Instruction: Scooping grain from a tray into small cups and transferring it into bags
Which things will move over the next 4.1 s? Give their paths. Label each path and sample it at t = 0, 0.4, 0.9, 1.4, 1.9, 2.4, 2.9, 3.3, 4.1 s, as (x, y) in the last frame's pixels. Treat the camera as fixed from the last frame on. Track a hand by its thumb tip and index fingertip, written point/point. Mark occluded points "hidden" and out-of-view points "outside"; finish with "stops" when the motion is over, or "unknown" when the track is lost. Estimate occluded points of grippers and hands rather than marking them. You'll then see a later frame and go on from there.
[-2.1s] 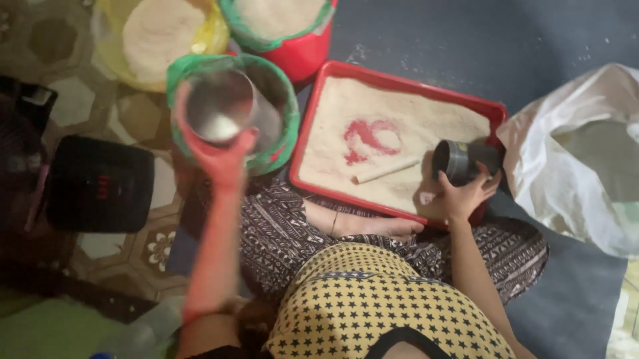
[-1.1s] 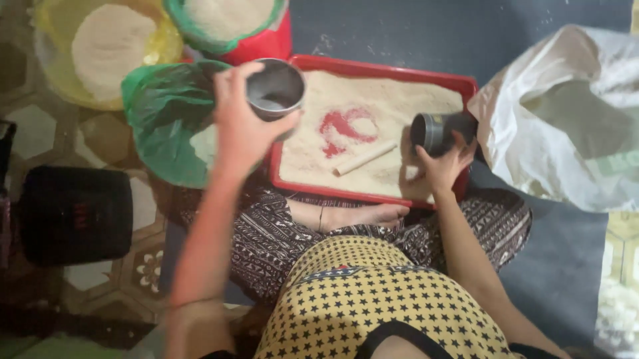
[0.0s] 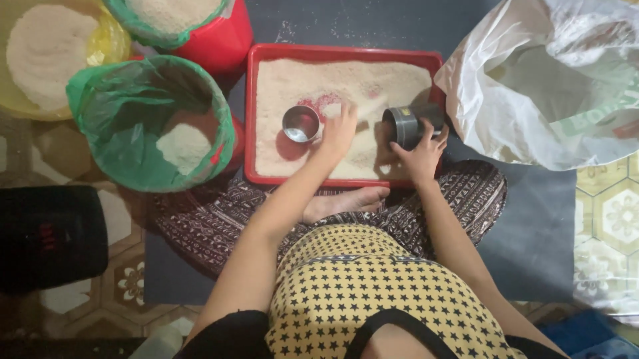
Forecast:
small shiny steel cup: (301, 126) (319, 124) (344, 122) (333, 106) (333, 108) (334, 110) (330, 113) (186, 139) (135, 142)
dark grey metal mug: (411, 125) (412, 121) (392, 120) (397, 84) (361, 90) (411, 119) (408, 121) (404, 121) (402, 122)
short white stick: (363, 110) (302, 91) (303, 93) (303, 93) (315, 96) (348, 118) (347, 140) stops
left hand: (349, 116)/(352, 106) (328, 111)/(314, 97) (344, 120)/(338, 116) (347, 125)/(344, 115) (304, 112)/(300, 105) (328, 129)/(326, 117) (342, 134)/(322, 91) (235, 171)/(133, 124) (165, 153)/(143, 110)
right hand: (390, 145)/(422, 118) (391, 141)/(421, 115) (378, 131)/(411, 117) (368, 113)/(412, 82) (348, 129)/(357, 95) (389, 144)/(417, 122) (387, 139)/(417, 121) stops

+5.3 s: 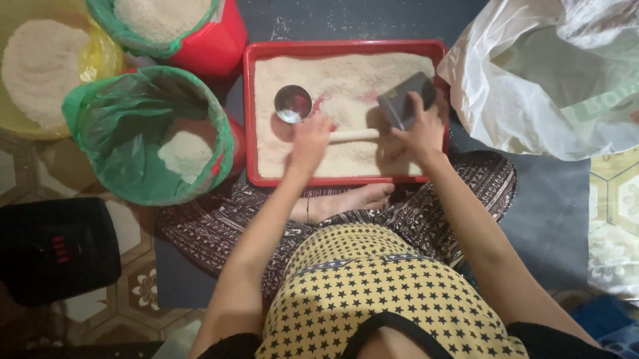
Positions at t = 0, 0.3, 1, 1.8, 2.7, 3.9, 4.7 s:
small shiny steel cup: (293, 106) (293, 106) (333, 119) (334, 108) (338, 117) (319, 119) (148, 154)
dark grey metal mug: (407, 101) (415, 124) (382, 116) (369, 83) (396, 114) stops
short white stick: (351, 136) (359, 111) (329, 81) (329, 81) (334, 66) (348, 136) (348, 136)
left hand: (331, 128)/(331, 121) (349, 119)/(348, 110) (342, 119)/(343, 120) (345, 124)/(337, 120) (318, 94)/(314, 82) (338, 142)/(318, 95) (166, 174)/(142, 112)
right hand: (392, 131)/(411, 92) (391, 143)/(426, 116) (360, 133)/(391, 106) (352, 121)/(379, 82) (407, 122)/(435, 109) (443, 175)/(463, 162) unknown

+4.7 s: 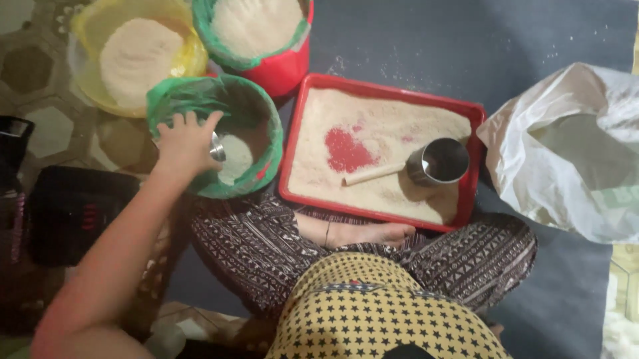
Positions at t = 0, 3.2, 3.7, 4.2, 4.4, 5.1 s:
small shiny steel cup: (208, 149) (359, 147) (359, 147) (360, 152) (365, 154) (336, 150)
left hand: (218, 170)/(216, 111) (371, 164)/(384, 151) (371, 164)/(384, 152) (370, 172)/(381, 142) (373, 172)/(378, 139) (340, 137)/(331, 137)

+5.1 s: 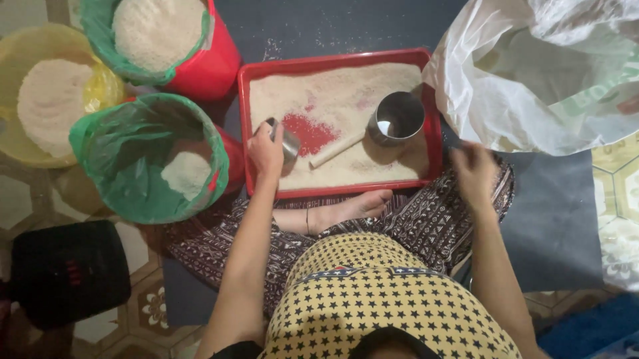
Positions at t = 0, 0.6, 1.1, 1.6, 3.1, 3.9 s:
small shiny steel cup: (283, 141) (337, 135) (278, 99) (334, 128) (335, 117) (335, 117)
dark grey metal mug: (397, 118) (379, 115) (390, 93) (371, 110) (408, 130) (407, 148)
short white stick: (336, 151) (336, 151) (336, 151) (336, 151) (325, 109) (321, 156)
left hand: (281, 126)/(274, 129) (335, 136)/(333, 132) (290, 102)/(279, 97) (329, 126)/(322, 123) (319, 125)/(313, 112) (328, 198)/(323, 184)
right hand: (456, 153)/(465, 148) (390, 115)/(401, 96) (373, 111)/(401, 85) (355, 133)/(382, 107) (393, 144)/(431, 125) (427, 135)/(439, 136)

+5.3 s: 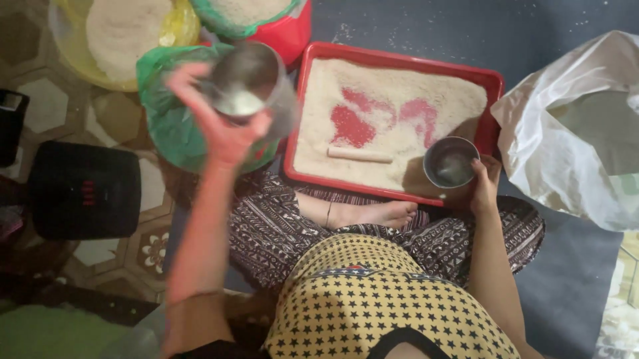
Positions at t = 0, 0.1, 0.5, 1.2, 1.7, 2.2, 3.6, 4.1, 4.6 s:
small shiny steel cup: (252, 86) (214, 79) (179, 97) (374, 87) (389, 117) (389, 117) (351, 102) (393, 142) (384, 129)
dark grey metal mug: (451, 164) (448, 163) (446, 160) (451, 162) (472, 160) (468, 160) (460, 163) (447, 160) (451, 128)
short white stick: (359, 156) (359, 156) (359, 156) (359, 156) (365, 157) (343, 111) (324, 88) stops
left hand: (273, 108)/(212, 65) (239, 97)/(169, 40) (220, 116)/(241, 79) (387, 109)/(383, 78) (361, 162)/(360, 145) (330, 131)/(329, 116) (365, 120)/(362, 110) (391, 139)/(387, 140) (388, 149)/(384, 142)
right hand: (476, 161)/(482, 155) (475, 163)/(479, 155) (472, 160)/(475, 153) (457, 169)/(480, 162) (439, 166)/(482, 163) (435, 163)/(476, 159) (426, 166)/(466, 166) (426, 163)/(461, 165) (413, 144)/(462, 129)

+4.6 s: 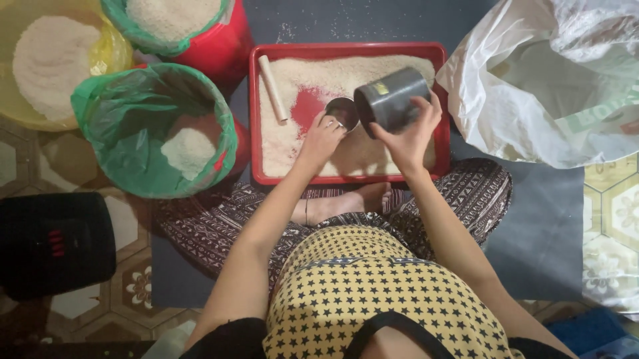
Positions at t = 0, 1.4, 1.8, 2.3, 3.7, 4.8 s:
small shiny steel cup: (340, 115) (339, 119) (339, 119) (329, 132) (190, 156) (190, 156)
dark grey metal mug: (392, 101) (413, 133) (405, 136) (405, 135) (367, 117) hidden
short white stick: (273, 89) (355, 133) (284, 130) (284, 130) (284, 130) hidden
nearly empty red bucket with green liner: (159, 131) (159, 131) (159, 131) (159, 131) (168, 143) (172, 135)
translucent tub with yellow liner: (58, 61) (58, 61) (58, 61) (58, 61) (58, 61) (79, 56)
left hand: (348, 134)/(343, 128) (333, 140)/(335, 131) (328, 147)/(324, 128) (307, 131)/(308, 124) (141, 152)/(91, 155) (142, 148)/(84, 146)
right hand: (367, 124)/(409, 100) (387, 153)/(421, 134) (394, 146)/(431, 134) (428, 133)/(439, 132) (125, 72)/(116, 53) outside

